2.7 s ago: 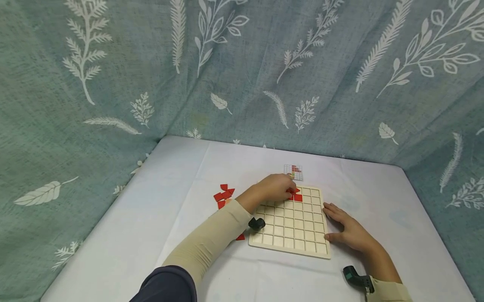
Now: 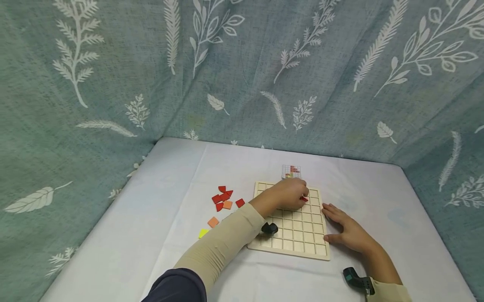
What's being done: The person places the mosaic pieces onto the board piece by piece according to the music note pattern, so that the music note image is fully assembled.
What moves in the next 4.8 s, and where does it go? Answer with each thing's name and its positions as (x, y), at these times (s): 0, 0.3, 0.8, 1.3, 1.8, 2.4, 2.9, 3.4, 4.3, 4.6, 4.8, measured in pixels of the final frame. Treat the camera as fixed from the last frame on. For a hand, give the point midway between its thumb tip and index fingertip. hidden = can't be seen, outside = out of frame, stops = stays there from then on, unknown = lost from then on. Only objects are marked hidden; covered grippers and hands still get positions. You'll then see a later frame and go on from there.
red square mosaic piece: (225, 196) (225, 196) (225, 196) (225, 196) (225, 196) (225, 196) (224, 195) (238, 193) (272, 202) (282, 203) (286, 205)
left hand: (294, 200) (282, 195) (256, 188) (238, 188) (223, 188) (216, 195) (217, 197) (231, 195) (264, 204) (273, 205) (276, 205)

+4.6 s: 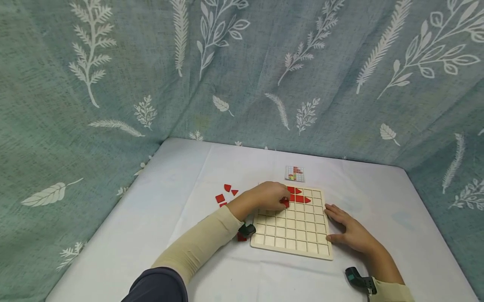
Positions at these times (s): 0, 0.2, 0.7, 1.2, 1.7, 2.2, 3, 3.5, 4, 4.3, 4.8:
red square mosaic piece: (243, 202) (243, 202) (243, 202) (243, 202) hidden hidden hidden (243, 201) (250, 196) (262, 195) (281, 200)
left hand: (276, 204) (280, 205) (283, 206) (284, 207) (284, 208) (269, 202) (240, 201) (235, 203) (242, 197) (253, 196) (272, 200)

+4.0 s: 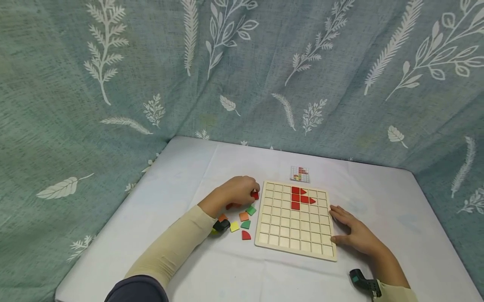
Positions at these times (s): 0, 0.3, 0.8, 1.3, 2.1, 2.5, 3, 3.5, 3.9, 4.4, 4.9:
red square mosaic piece: (255, 195) (267, 194) (286, 200) (299, 204) (307, 206) (309, 205) (308, 205) stops
left hand: (247, 196) (258, 195) (277, 200) (289, 205) (300, 206) (301, 208) (298, 208) (297, 210) (297, 209) (278, 200) (243, 192)

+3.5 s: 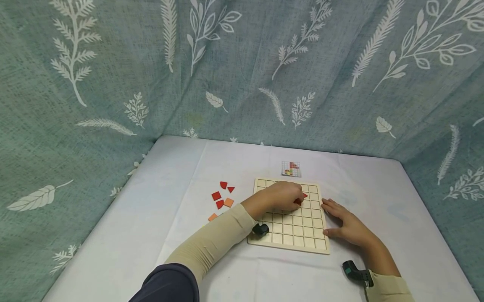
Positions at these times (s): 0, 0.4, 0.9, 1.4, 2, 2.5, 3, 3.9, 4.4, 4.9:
red square mosaic piece: (216, 195) (216, 195) (216, 195) (216, 195) (216, 195) (215, 193) (237, 188) (279, 193) (294, 198) (304, 201)
left hand: (289, 206) (289, 206) (269, 197) (234, 191) (210, 195) (209, 194) (231, 191) (271, 197) (285, 202) (296, 203)

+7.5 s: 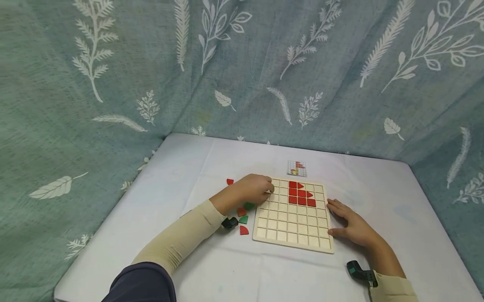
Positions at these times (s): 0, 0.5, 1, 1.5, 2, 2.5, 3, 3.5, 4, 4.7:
red triangle mosaic piece: (237, 186) (237, 186) (237, 186) (236, 186) (251, 183) (284, 189) (309, 194) (318, 198) (321, 201) (320, 201)
left hand: (262, 194) (239, 186) (229, 187) (227, 188) (242, 185) (275, 191) (297, 197) (309, 201) (311, 204) (311, 204)

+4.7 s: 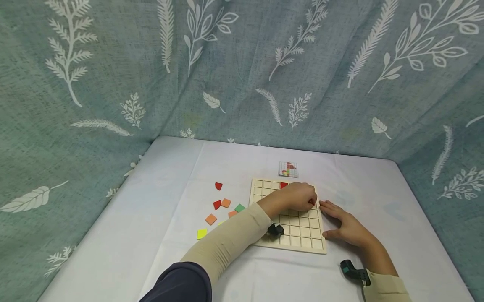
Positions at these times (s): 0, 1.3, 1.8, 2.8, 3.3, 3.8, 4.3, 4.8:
orange square mosaic piece: (225, 203) (225, 203) (225, 203) (225, 203) (225, 203) (225, 203) (245, 198) (268, 205)
left hand: (302, 205) (296, 205) (263, 196) (218, 199) (215, 205) (218, 204) (237, 199) (261, 206)

